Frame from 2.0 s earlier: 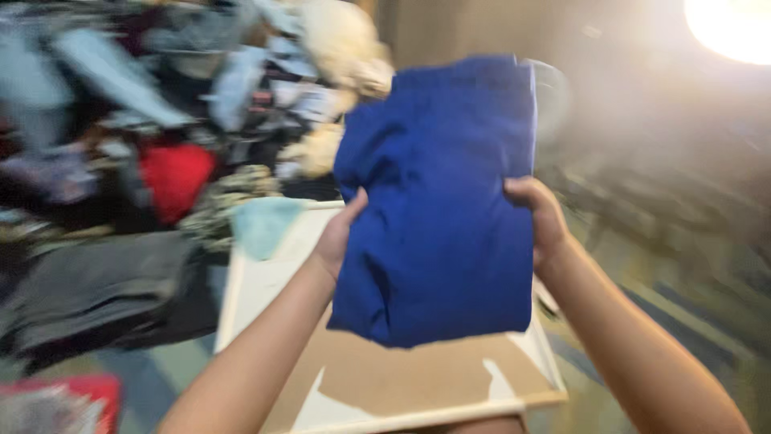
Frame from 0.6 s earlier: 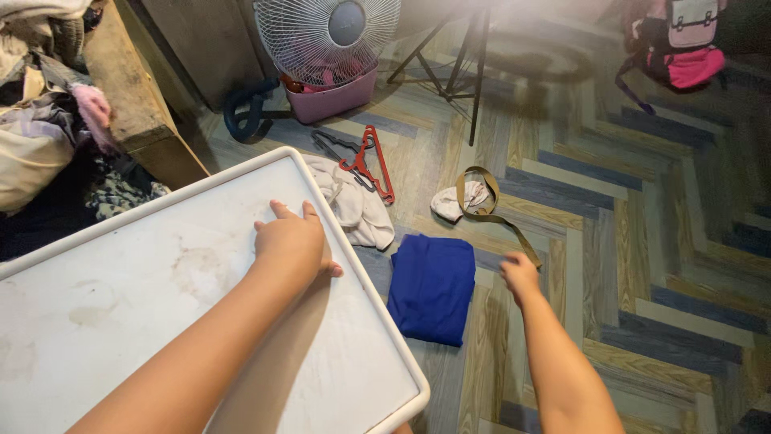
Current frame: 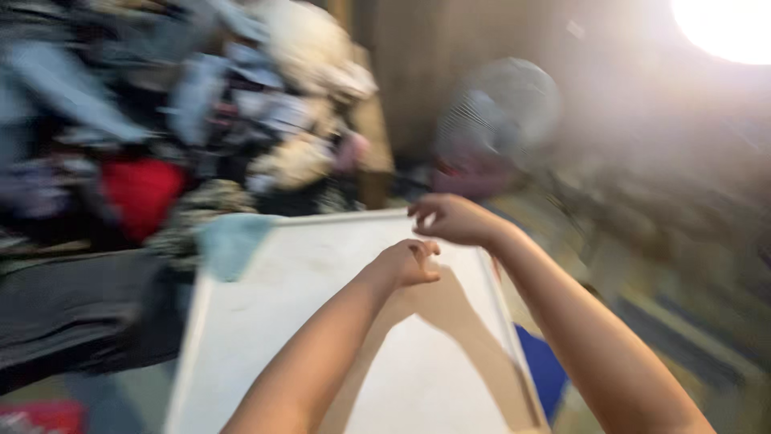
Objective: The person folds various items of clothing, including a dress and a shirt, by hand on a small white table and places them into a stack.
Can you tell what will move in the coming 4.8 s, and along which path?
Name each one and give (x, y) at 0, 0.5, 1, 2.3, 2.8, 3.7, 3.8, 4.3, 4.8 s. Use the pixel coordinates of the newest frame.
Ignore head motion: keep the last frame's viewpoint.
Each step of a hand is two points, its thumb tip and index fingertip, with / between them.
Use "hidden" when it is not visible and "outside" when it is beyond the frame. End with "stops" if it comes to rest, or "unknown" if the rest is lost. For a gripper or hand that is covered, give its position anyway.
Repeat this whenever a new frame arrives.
gray and cream dress: (311, 46) (311, 46) (163, 33) (192, 247) (290, 372) (238, 354) (250, 361) (241, 338) (225, 288)
left hand: (429, 280)/(426, 255) (317, 286)/(296, 254) (208, 290)/(182, 273) (218, 305)/(205, 262) (187, 320)/(171, 310) (135, 274)/(94, 235) (184, 295)/(162, 257) (338, 339)/(323, 311) (204, 229)/(216, 233)
right hand: (416, 229)/(412, 213) (371, 260)/(370, 242) (251, 122)/(244, 98) (210, 132)/(221, 147) (390, 206)/(388, 213) (400, 212)/(408, 202) (400, 222)/(409, 218) (439, 254)/(430, 236) (424, 122)/(423, 117)

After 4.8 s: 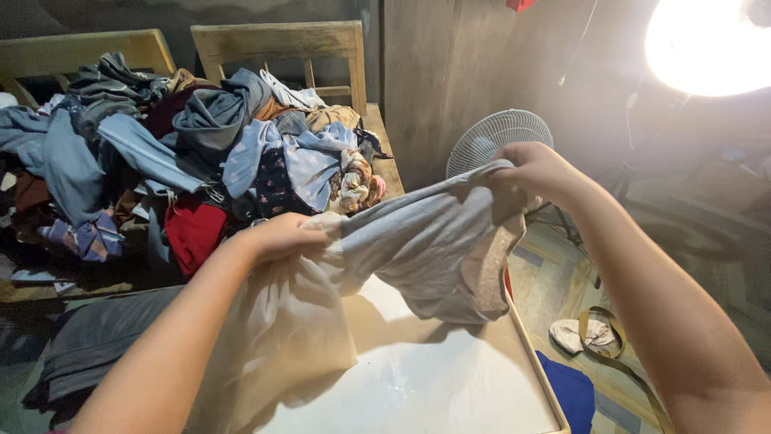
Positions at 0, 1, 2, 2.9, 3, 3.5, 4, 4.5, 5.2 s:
gray and cream dress: (349, 277) (345, 325) (330, 219) (447, 226) (430, 252) (392, 317) (388, 286) (395, 274) (404, 235)
left hand: (326, 239)/(328, 244) (416, 355)/(430, 333) (114, 73)/(113, 60) (139, 236)/(169, 231) (141, 224)/(176, 224) (307, 321)/(298, 268) (261, 294)/(265, 295) (327, 318)/(328, 312) (248, 280)/(249, 265)
right hand: (491, 180)/(489, 176) (499, 243)/(487, 239) (481, 183)/(471, 179) (573, 32)/(592, 5) (540, 90)/(555, 72) (413, 255)/(429, 234) (456, 326)/(462, 297) (452, 255)/(452, 230) (555, 185)/(546, 172)

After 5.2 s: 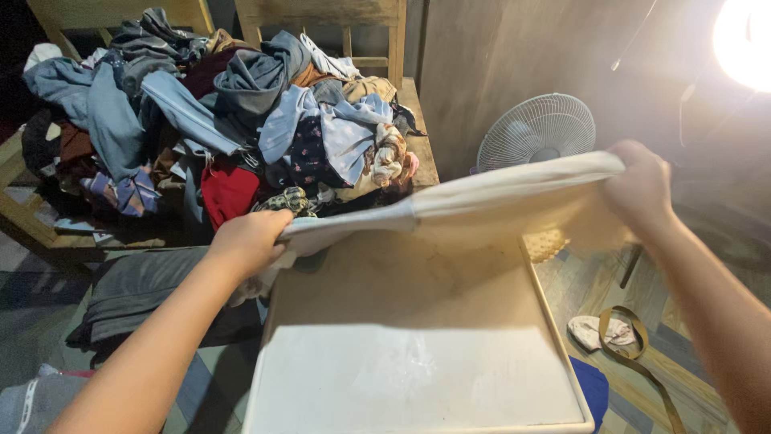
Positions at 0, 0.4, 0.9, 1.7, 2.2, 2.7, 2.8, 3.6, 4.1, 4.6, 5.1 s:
gray and cream dress: (446, 215) (428, 269) (475, 149) (430, 292) (430, 287) (423, 288) (422, 289) (427, 297) (426, 303) (430, 299) (434, 308)
left hand: (284, 246)/(286, 232) (244, 266)/(248, 261) (215, 154)/(229, 141) (218, 316)/(225, 311) (238, 280)/(221, 271) (346, 340)/(355, 305) (339, 347)/(355, 315) (323, 265)/(313, 247) (321, 265)/(311, 251) (314, 264)/(304, 253) (309, 268)/(303, 257)
right hand: (610, 176)/(601, 161) (574, 287)/(570, 275) (619, 85)/(636, 51) (578, 280)/(563, 268) (562, 240)/(567, 231) (504, 339)/(479, 283) (505, 343)/(480, 287) (480, 273)/(477, 270) (385, 226)/(400, 229) (487, 231)/(483, 208) (562, 275)/(554, 265)

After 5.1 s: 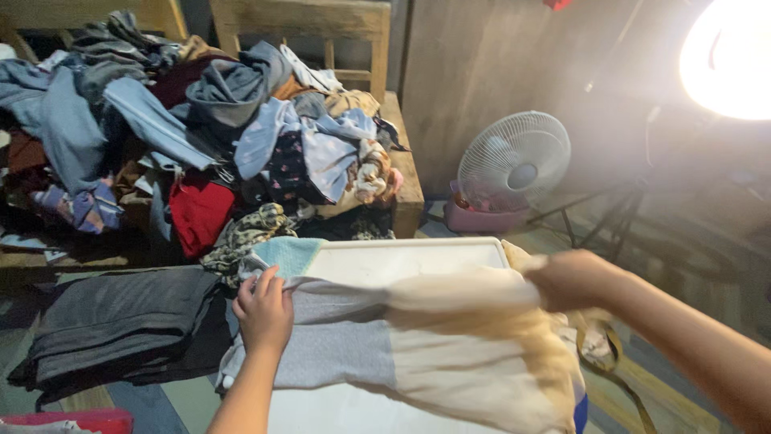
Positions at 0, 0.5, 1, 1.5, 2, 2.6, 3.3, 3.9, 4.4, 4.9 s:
gray and cream dress: (422, 338) (437, 354) (426, 354) (424, 357) (428, 337) (410, 297) (406, 296) (403, 292) (408, 290) (398, 296)
left hand: (287, 296)/(281, 283) (275, 311)/(280, 297) (230, 325)/(231, 313) (217, 357)/(227, 339) (235, 310)/(227, 307) (404, 306)/(405, 275) (398, 311)/(399, 282) (399, 311)/(396, 285) (397, 309)/(398, 284) (432, 304)/(434, 289)
right hand: (553, 301)/(544, 290) (504, 367)/(512, 353) (485, 369)/(496, 363) (473, 325)/(471, 328) (515, 290)/(516, 279) (466, 327)/(460, 270) (464, 307)/(471, 291) (472, 298)/(482, 281) (470, 307)/(476, 286) (536, 330)/(533, 320)

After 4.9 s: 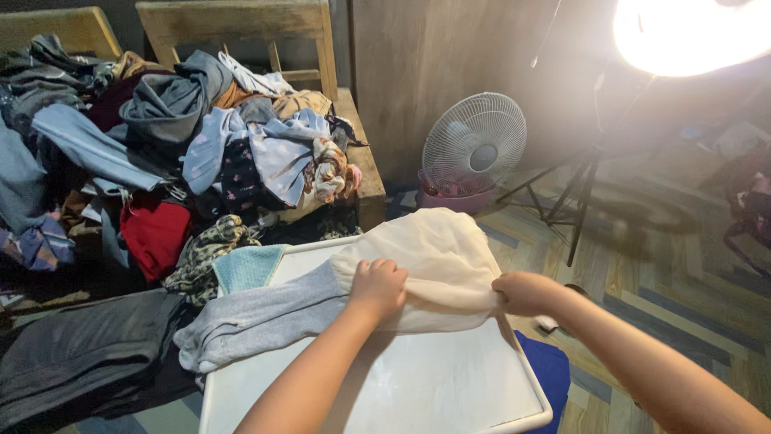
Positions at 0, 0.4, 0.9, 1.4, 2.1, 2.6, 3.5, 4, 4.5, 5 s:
gray and cream dress: (367, 289) (365, 286) (373, 288) (376, 289) (383, 292) (376, 293) (382, 303) (381, 296) stops
left hand: (401, 292)/(401, 277) (401, 283)/(396, 268) (399, 277)/(396, 270) (390, 266)/(391, 263) (404, 288)/(400, 295) (393, 275)/(389, 278) (251, 324)/(233, 305) (224, 312)/(240, 326) (215, 312)/(201, 322) (312, 305)/(297, 282)
right hand: (503, 302)/(500, 294) (457, 285)/(448, 235) (497, 268)/(482, 248) (467, 266)/(460, 230) (514, 282)/(502, 278) (443, 229)/(442, 213) (405, 277)/(409, 267) (372, 267)/(370, 255) (370, 261)/(368, 260) (355, 265)/(350, 249)

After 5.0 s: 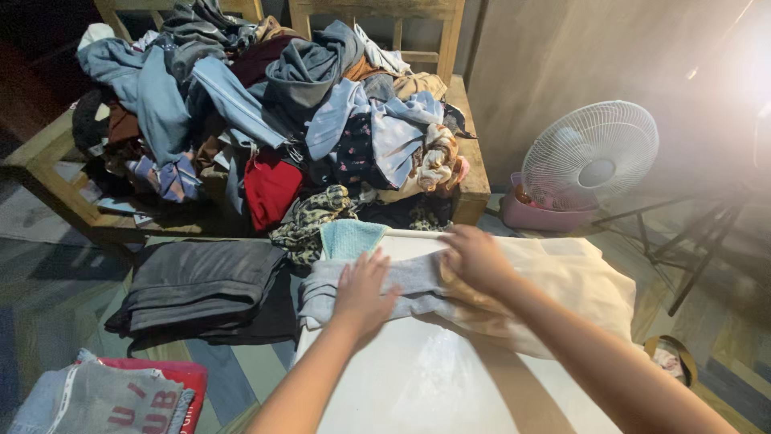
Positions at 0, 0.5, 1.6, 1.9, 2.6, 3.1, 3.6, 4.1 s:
gray and cream dress: (470, 292) (469, 294) (467, 313) (460, 309) (463, 312) (457, 309) (453, 316) (511, 302)
left hand: (397, 285)/(384, 259) (412, 318)/(403, 276) (301, 305)/(319, 315) (288, 283)/(275, 278) (272, 284)/(292, 279) (273, 280)/(287, 268) (269, 256)/(290, 241) (560, 259)/(536, 214)
right hand: (445, 256)/(440, 238) (444, 306)/(442, 263) (417, 301)/(424, 243) (432, 287)/(432, 243) (434, 294)/(430, 243) (428, 301)/(431, 260) (489, 280)/(481, 255) (608, 213)/(539, 220)

